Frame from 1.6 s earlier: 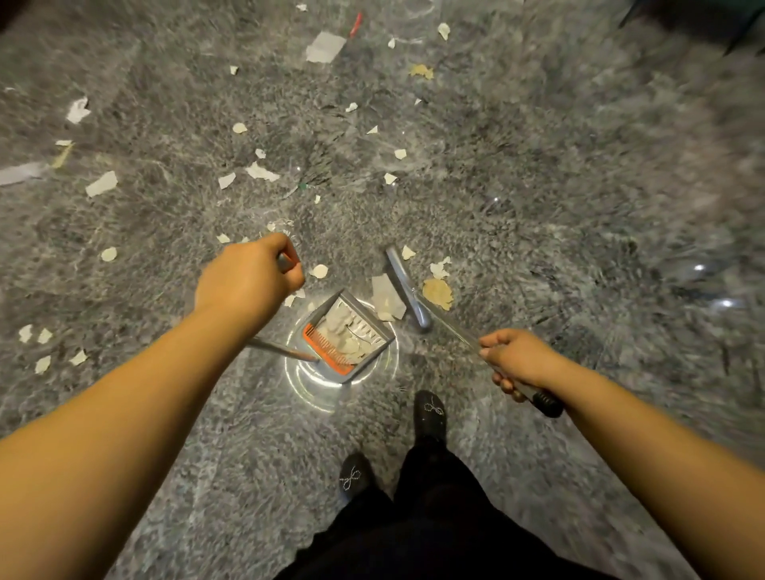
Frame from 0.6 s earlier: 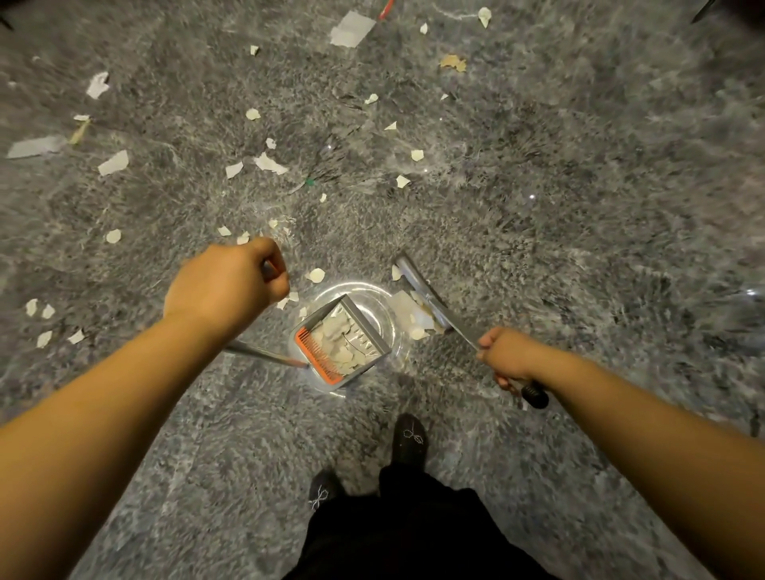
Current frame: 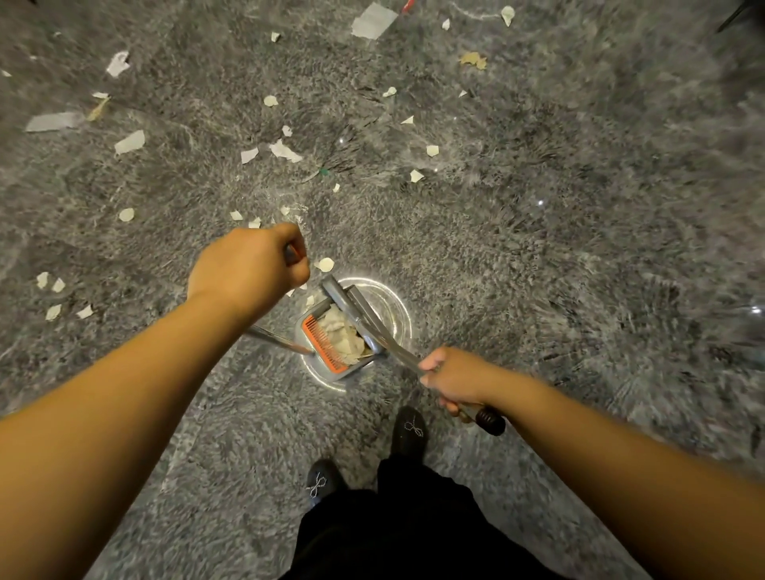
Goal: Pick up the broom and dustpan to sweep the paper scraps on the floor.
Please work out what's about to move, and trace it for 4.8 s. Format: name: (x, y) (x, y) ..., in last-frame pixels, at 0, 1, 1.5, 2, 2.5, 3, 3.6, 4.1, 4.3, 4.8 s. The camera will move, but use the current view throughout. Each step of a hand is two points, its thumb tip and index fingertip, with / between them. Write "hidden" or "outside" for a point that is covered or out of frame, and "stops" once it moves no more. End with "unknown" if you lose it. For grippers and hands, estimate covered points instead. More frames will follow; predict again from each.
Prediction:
grey broom with metal handle: (388, 344) (316, 368) (297, 294) (230, 268) (188, 283) (164, 242) (124, 278) (94, 312) (95, 284) (190, 162)
grey dustpan with orange comb: (337, 340) (208, 412) (108, 366) (99, 298) (100, 300) (53, 316) outside outside outside (20, 187)
yellow-brown paper scrap: hidden (238, 404) (141, 367) (127, 310) (126, 308) (83, 323) (24, 336) (6, 346) (8, 322) (59, 207)
large greyish paper scrap: (343, 342) (196, 409) (95, 364) hidden hidden hidden hidden hidden hidden hidden
round white paper scrap: (325, 264) (325, 264) (325, 264) (276, 298) (249, 306) (218, 314) (212, 314) hidden hidden hidden
left hand: (305, 260)/(297, 258) (84, 364)/(67, 369) (20, 323)/(7, 323) (31, 262)/(18, 260) outside outside outside outside outside outside
right hand: (422, 376)/(419, 368) (353, 410)/(361, 390) (327, 314)/(330, 309) (267, 283)/(276, 290) (233, 287)/(239, 285) (207, 248)/(213, 244) (167, 279)/(172, 281) (139, 321)/(149, 315) (138, 298)/(149, 292) (217, 176)/(229, 179)

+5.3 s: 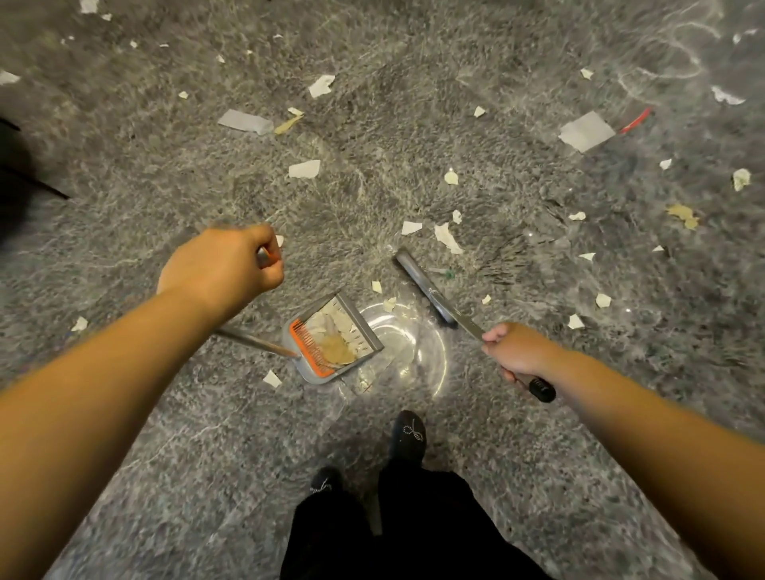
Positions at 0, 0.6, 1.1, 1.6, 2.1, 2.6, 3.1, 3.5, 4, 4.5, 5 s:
grey broom with metal handle: (452, 312) (390, 347) (343, 388) (370, 369) (447, 314) (521, 198) (512, 153) (483, 190) (413, 259) (418, 272) (505, 306)
grey dustpan with orange comb: (331, 338) (303, 346) (266, 370) (263, 376) (318, 325) (401, 226) (419, 188) (409, 192) (381, 217) (362, 241) (456, 249)
yellow-brown paper scrap: (336, 349) (304, 357) (270, 385) (263, 391) (317, 338) (402, 237) (418, 198) (410, 202) (384, 229) (359, 255) hidden
left hand: (277, 265)/(269, 262) (262, 263)/(256, 260) (249, 272)/(238, 270) (235, 278)/(228, 278) (281, 220)/(276, 219) (365, 136)/(359, 134) (374, 122)/(366, 118) (373, 117)/(367, 116) (373, 132)/(367, 131) (343, 169)/(335, 164) (435, 188)/(432, 180)
right hand: (488, 343)/(485, 341) (430, 402)/(425, 390) (383, 445)/(384, 434) (409, 435)/(409, 421) (483, 372)/(480, 363) (558, 235)/(555, 233) (540, 178)/(535, 187) (520, 223)/(514, 227) (443, 304)/(442, 303) (450, 319)/(448, 316) (531, 368)/(526, 360)

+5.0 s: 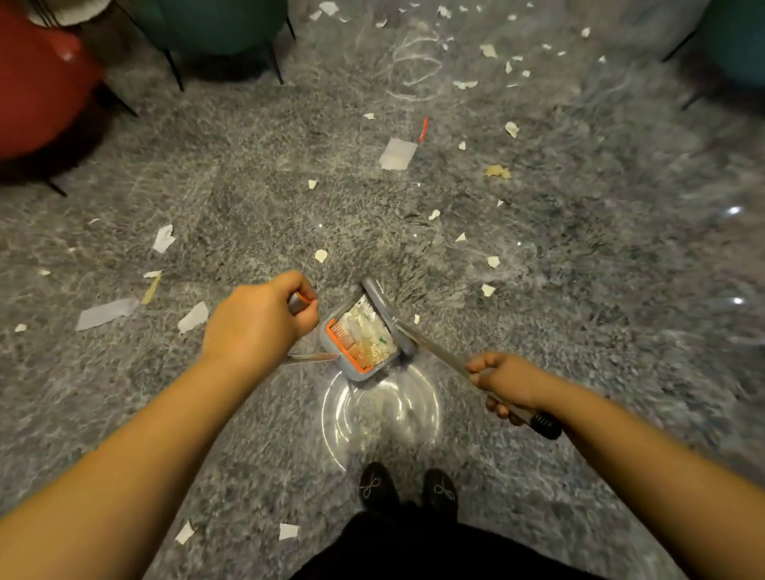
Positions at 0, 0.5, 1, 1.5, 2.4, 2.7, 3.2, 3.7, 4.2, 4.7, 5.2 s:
grey broom with metal handle: (424, 343) (519, 409) outside outside hidden hidden hidden hidden hidden hidden hidden
grey dustpan with orange comb: (360, 338) (471, 368) outside outside hidden hidden hidden hidden hidden hidden hidden
left hand: (315, 307)/(309, 304) (447, 314)/(446, 306) (700, 578)/(710, 574) outside unknown
right hand: (472, 375)/(464, 371) (556, 487)/(552, 475) outside outside unknown

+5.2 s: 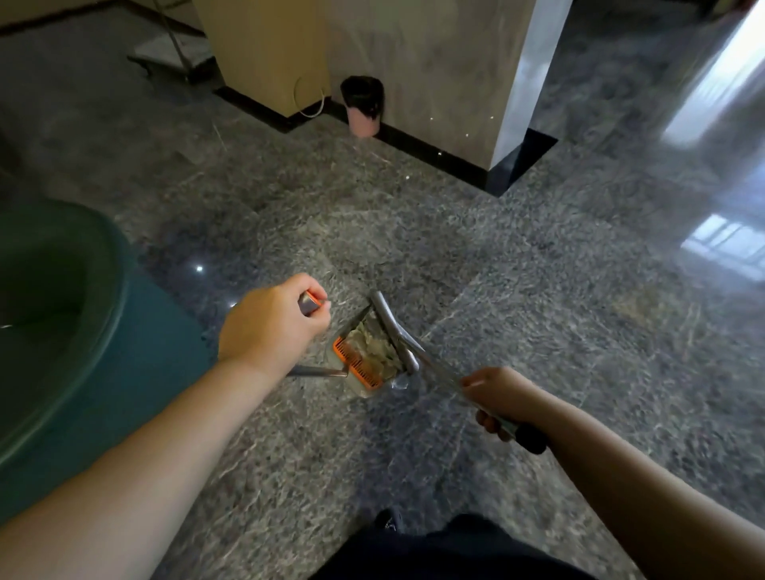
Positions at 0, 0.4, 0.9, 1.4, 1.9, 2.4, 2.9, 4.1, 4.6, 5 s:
grey broom with metal handle: (426, 356) (433, 232) (438, 138) (430, 79) (427, 32) outside outside outside stops
grey dustpan with orange comb: (368, 352) (393, 206) (410, 105) (406, 48) outside outside outside outside stops
left hand: (330, 305)/(319, 304) (370, 168)/(361, 167) (388, 82)/(381, 74) (391, 27)/(385, 26) outside outside outside outside stops
right hand: (470, 391)/(459, 398) (466, 250)/(457, 257) (468, 150)/(461, 159) (454, 86)/(448, 94) (446, 34)/(445, 42) outside/(415, 5) outside outside stops

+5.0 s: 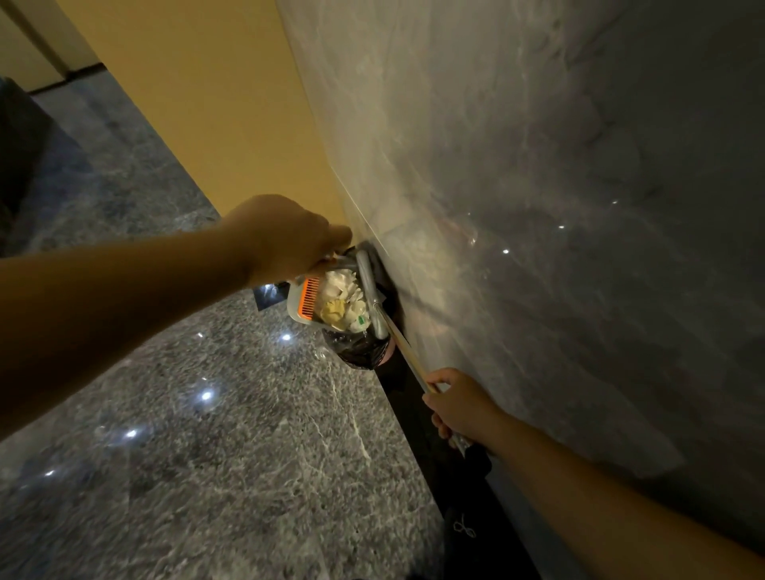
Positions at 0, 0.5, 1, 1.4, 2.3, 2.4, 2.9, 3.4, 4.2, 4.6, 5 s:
grey broom with metal handle: (394, 330) (395, 331) (393, 334) (393, 333) (393, 332) (393, 332) (392, 333) (391, 336) (382, 339) (378, 342) (364, 347)
grey dustpan with orange comb: (326, 299) (328, 310) (326, 304) (319, 296) (325, 294) (321, 304) (310, 297) (313, 304) (273, 322) (261, 353) (259, 356)
left hand: (334, 254)/(338, 231) (345, 277)/(358, 251) (328, 251)/(331, 226) (324, 270)/(329, 245) (321, 256)/(329, 231) (323, 277)/(339, 253) (317, 266)/(325, 240) (300, 257)/(308, 228) (230, 235)/(231, 208) (204, 249)/(206, 219) (212, 258)/(211, 228)
right hand: (424, 392)/(425, 377) (425, 393)/(424, 377) (423, 394)/(422, 378) (423, 394)/(422, 377) (424, 393)/(422, 378) (424, 392)/(422, 376) (423, 394)/(420, 386) (422, 394)/(419, 384) (418, 399)/(417, 390) (414, 399)/(411, 392) (404, 402)/(399, 391)

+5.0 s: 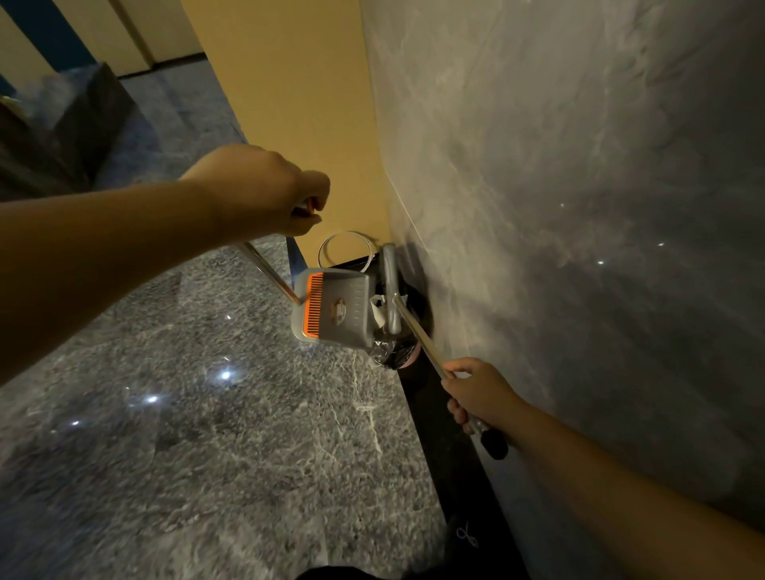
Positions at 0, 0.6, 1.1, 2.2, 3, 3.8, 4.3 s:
grey broom with metal handle: (412, 324) (410, 327) (408, 314) (398, 326) (391, 332) (345, 345) (238, 441)
grey dustpan with orange comb: (333, 307) (320, 313) (330, 317) (288, 303) (314, 313) (252, 341) (111, 522)
left hand: (312, 218)/(314, 195) (287, 204)/(286, 179) (298, 206)/(296, 182) (238, 199)/(234, 172) (288, 247)/(282, 230) (189, 278)/(172, 264) (5, 508)/outside
right hand: (443, 378)/(439, 368) (439, 378)/(439, 376) (439, 363)/(432, 357) (425, 373)/(417, 369) (422, 383)/(415, 373) (382, 402)/(379, 381) (308, 486)/(302, 458)

